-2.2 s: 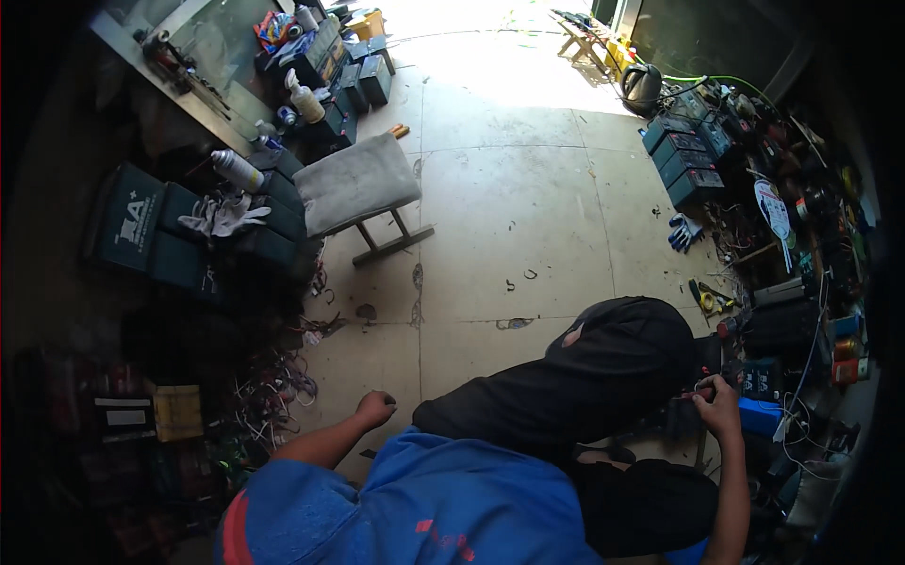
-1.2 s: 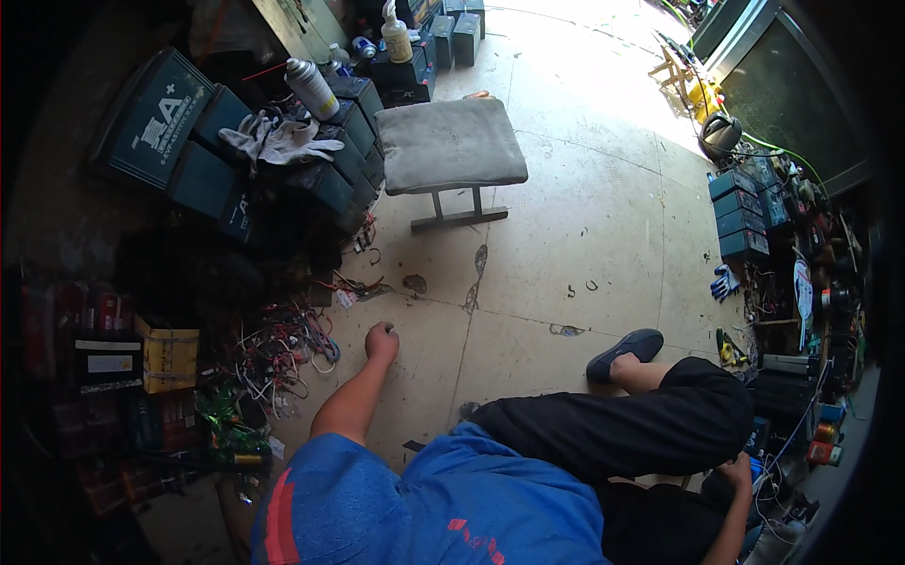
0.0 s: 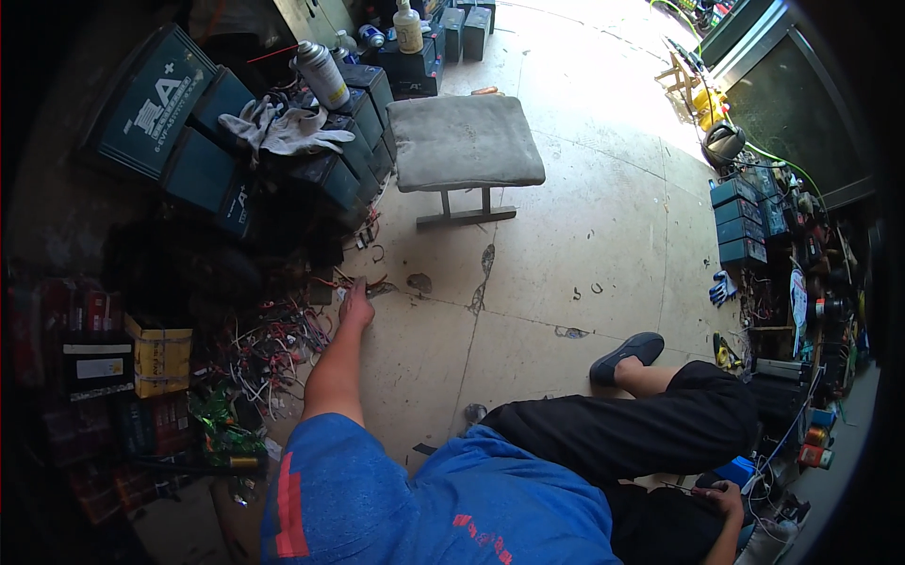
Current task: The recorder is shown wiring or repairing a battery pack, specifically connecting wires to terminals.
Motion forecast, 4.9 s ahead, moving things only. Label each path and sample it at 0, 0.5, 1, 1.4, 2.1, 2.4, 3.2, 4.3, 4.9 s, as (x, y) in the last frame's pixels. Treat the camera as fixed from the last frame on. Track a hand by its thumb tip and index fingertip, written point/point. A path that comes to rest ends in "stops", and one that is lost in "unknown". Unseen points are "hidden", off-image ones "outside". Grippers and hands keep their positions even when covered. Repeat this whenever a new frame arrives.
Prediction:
red-handled screwdriver: (704, 490) (699, 493) (695, 515) (692, 501) (738, 463) (791, 476) (789, 483) (771, 491) (785, 499)
small terminal screw: hidden hidden hidden hidden hidden hidden hidden (689, 322) (790, 433)
left hand: (364, 300)/(362, 278) (363, 291)/(363, 282) (376, 277)/(376, 274) (349, 287)/(341, 289) (635, 225)/(629, 216) (838, 333)/(828, 337) (768, 359)/(763, 351) (678, 336)/(681, 331) (789, 422)/(790, 422)
right hand: (708, 496)/(713, 486) (710, 500)/(714, 490) (702, 521)/(708, 513) (701, 510)/(707, 503) (737, 476)/(744, 472) (784, 498)/(788, 497) (783, 516)/(781, 510) (769, 516)/(772, 517) (776, 518)/(777, 518)

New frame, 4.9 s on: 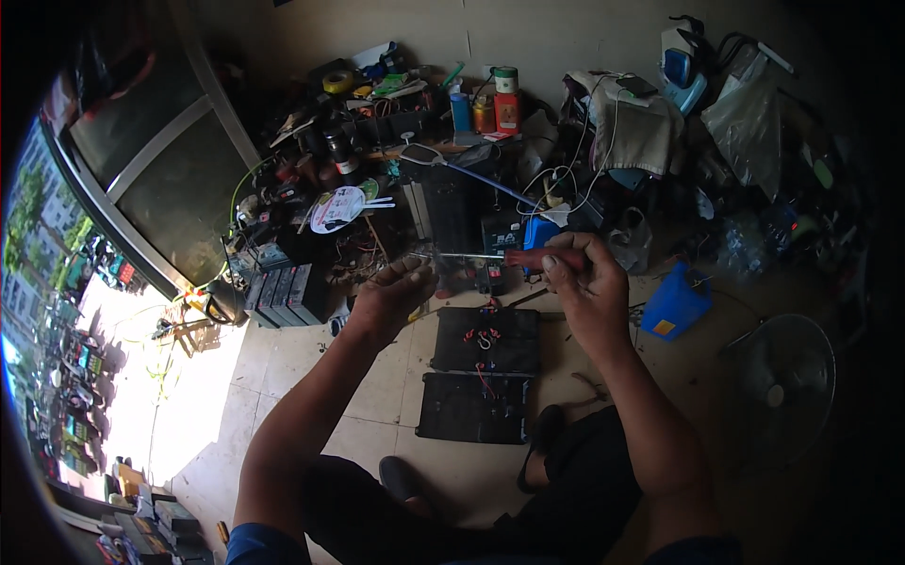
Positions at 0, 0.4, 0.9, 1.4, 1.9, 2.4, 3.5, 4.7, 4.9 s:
red-handled screwdriver: (512, 257) (501, 287) (472, 303) (476, 297) (468, 279) (518, 203) (560, 300) (530, 320) (527, 320)
small terminal screw: (431, 256) (395, 273) (379, 293) (386, 298) (338, 248) (394, 137) (515, 267) (485, 302) (484, 304)
short red battery wire: hidden hidden hidden hidden hidden hidden (451, 317) (478, 305) (479, 305)
left hand: (412, 276)/(417, 263) (378, 298)/(377, 274) (369, 303)/(364, 276) (372, 305)/(367, 289) (328, 252)/(328, 235) (357, 177)/(391, 160) (450, 314)/(451, 312) (475, 312)/(476, 312) (478, 314)/(478, 313)
right hand: (546, 261)/(551, 249) (563, 302)/(570, 275) (534, 309)/(539, 287) (530, 290)/(534, 273) (516, 275)/(509, 275) (568, 218)/(549, 214) (581, 303)/(570, 304) (545, 319)/(550, 322) (541, 319)/(548, 322)

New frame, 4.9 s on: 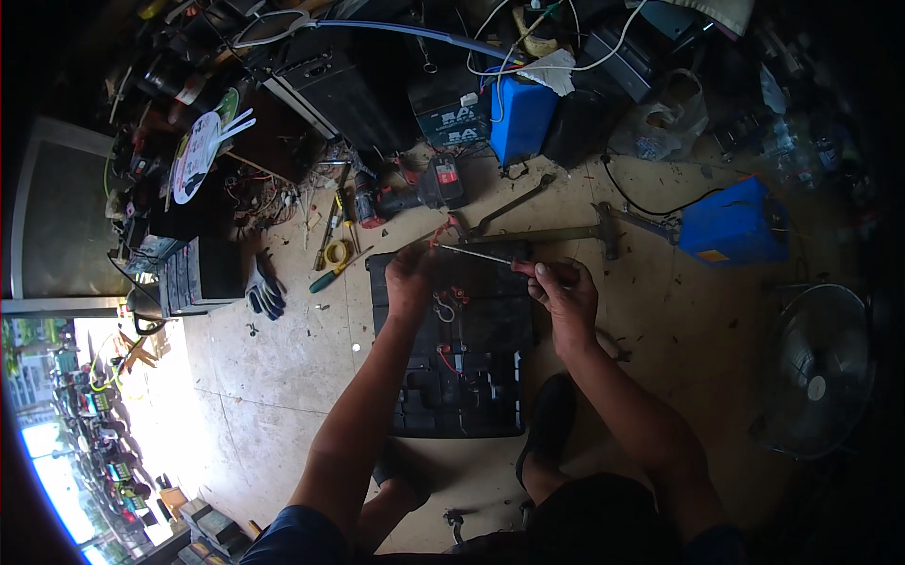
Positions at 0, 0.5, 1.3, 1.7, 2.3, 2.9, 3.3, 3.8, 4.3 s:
red-handled screwdriver: (516, 266) (494, 264) (460, 257) (457, 249) (401, 236) (406, 229) (403, 234) (402, 240) (405, 231)
small terminal screw: (440, 246) (435, 246) (423, 257) (417, 256) hidden hidden hidden hidden hidden
left hand: (435, 255)/(436, 250) (431, 252)/(431, 245) (438, 262)/(433, 266) (444, 262)/(440, 266) (455, 280)/(453, 281) (434, 269)/(427, 258) (447, 257)/(434, 236) (448, 256)/(436, 247) (446, 255)/(438, 247)
right hand: (541, 268)/(552, 263) (510, 277)/(532, 257) (473, 268)/(476, 250) (475, 257)/(476, 236) (404, 239)/(389, 223) (414, 236)/(403, 216) (410, 241)/(393, 219) (412, 253)/(381, 217) (400, 242)/(379, 202)

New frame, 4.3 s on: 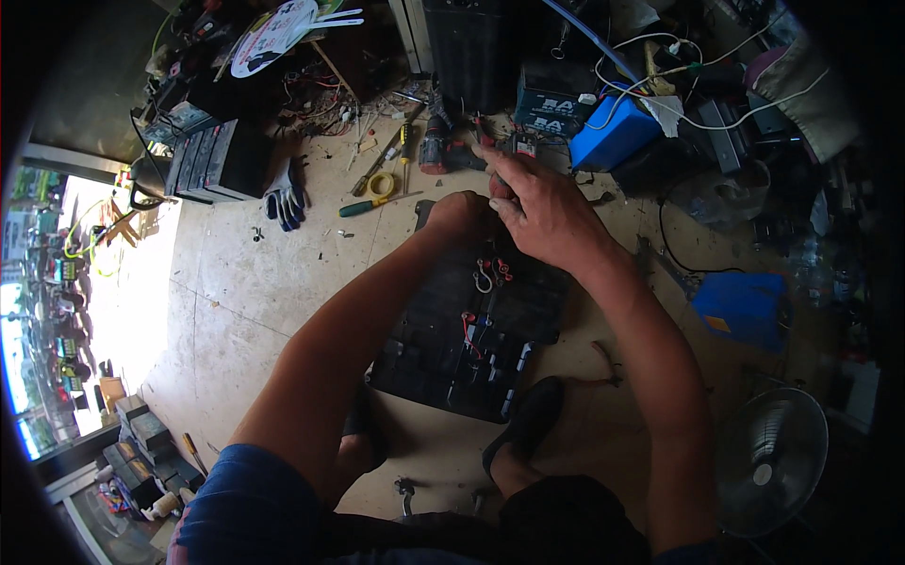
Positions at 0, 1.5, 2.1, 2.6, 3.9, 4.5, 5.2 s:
red-handled screwdriver: (499, 189) (500, 192) (501, 196) (500, 196) (513, 182) (516, 181) (614, 366)
right hand: (488, 198)/(486, 151) (488, 196)/(488, 154) (484, 203)/(493, 157) (494, 210)/(496, 167) (507, 197)/(508, 167) (496, 190)/(504, 161) (636, 329)/(626, 334)

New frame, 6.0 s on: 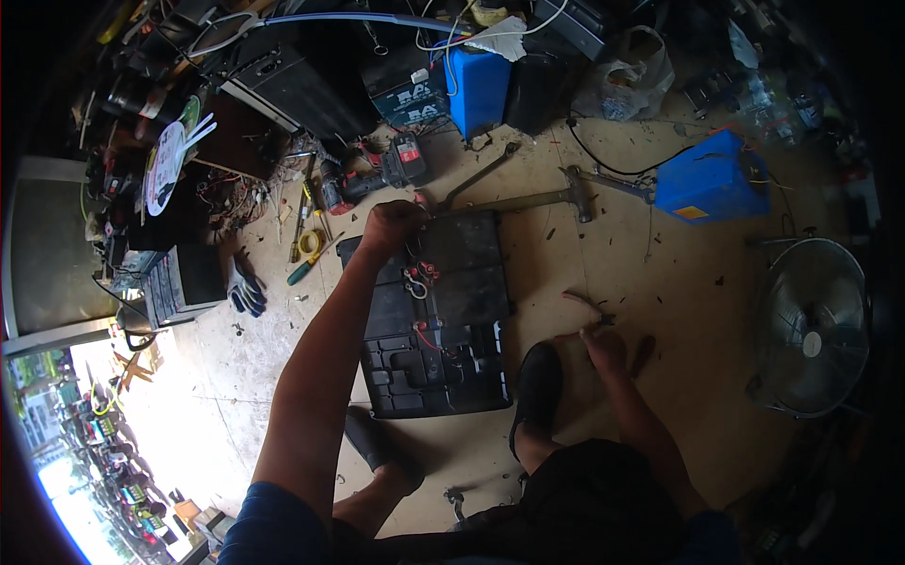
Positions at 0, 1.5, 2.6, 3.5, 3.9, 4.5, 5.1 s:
small metal cutting pliers: (593, 332) (460, 241) (451, 221) (435, 222) (427, 218) stops
left hand: (426, 220)/(425, 214) (429, 218)/(429, 213) (428, 212)/(428, 212) (377, 208)/(381, 209) (400, 227)/(397, 220) stops
right hand: (581, 334)/(591, 348) (477, 256)/(476, 232) (475, 219)/(472, 212) (460, 218)/(456, 210) (454, 209)/(449, 208) (455, 204)/(439, 206) (448, 207)/(439, 207)

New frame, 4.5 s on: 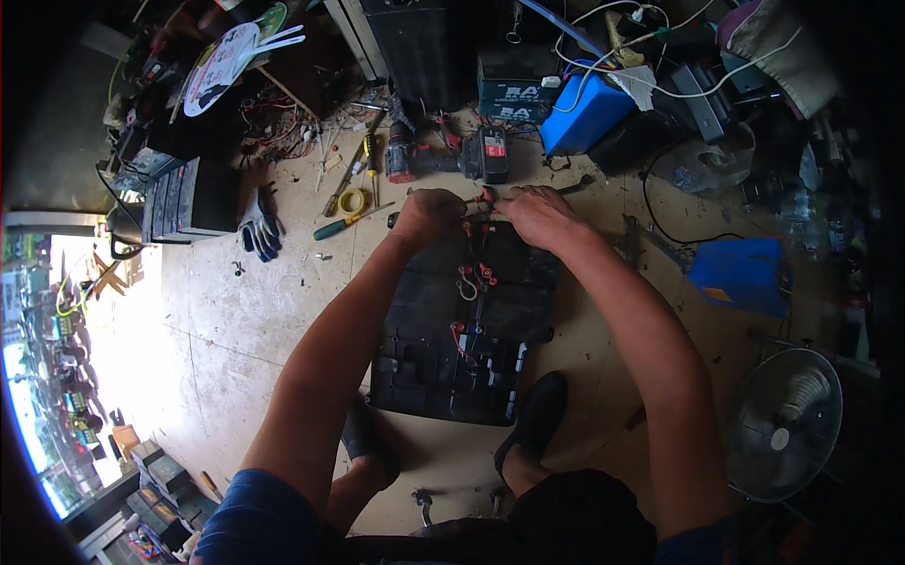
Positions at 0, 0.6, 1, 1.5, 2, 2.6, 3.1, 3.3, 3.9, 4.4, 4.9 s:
small metal cutting pliers: (491, 216) (489, 218) (492, 217) (615, 287) (619, 344) (650, 320) (656, 328) (657, 323) (654, 327) (653, 337) (651, 336)
left hand: (461, 211)/(460, 210) (460, 213)/(460, 212) (462, 211)/(462, 210) (365, 227)/(368, 226) (313, 328)/(315, 300) (294, 345)/(293, 311) (253, 360)/(252, 327) (253, 356)/(249, 323) (254, 366)/(250, 330) (255, 373)/(250, 338) (259, 381)/(254, 345)
right hand: (521, 214)/(503, 210) (514, 214)/(503, 212) (506, 209)/(515, 216) (606, 299)/(621, 290) (615, 351)/(631, 336) (632, 353)/(647, 309) (657, 376)/(659, 358) (652, 374)/(658, 354) (647, 379)/(652, 355) (643, 388)/(651, 369) (641, 384)/(650, 366)

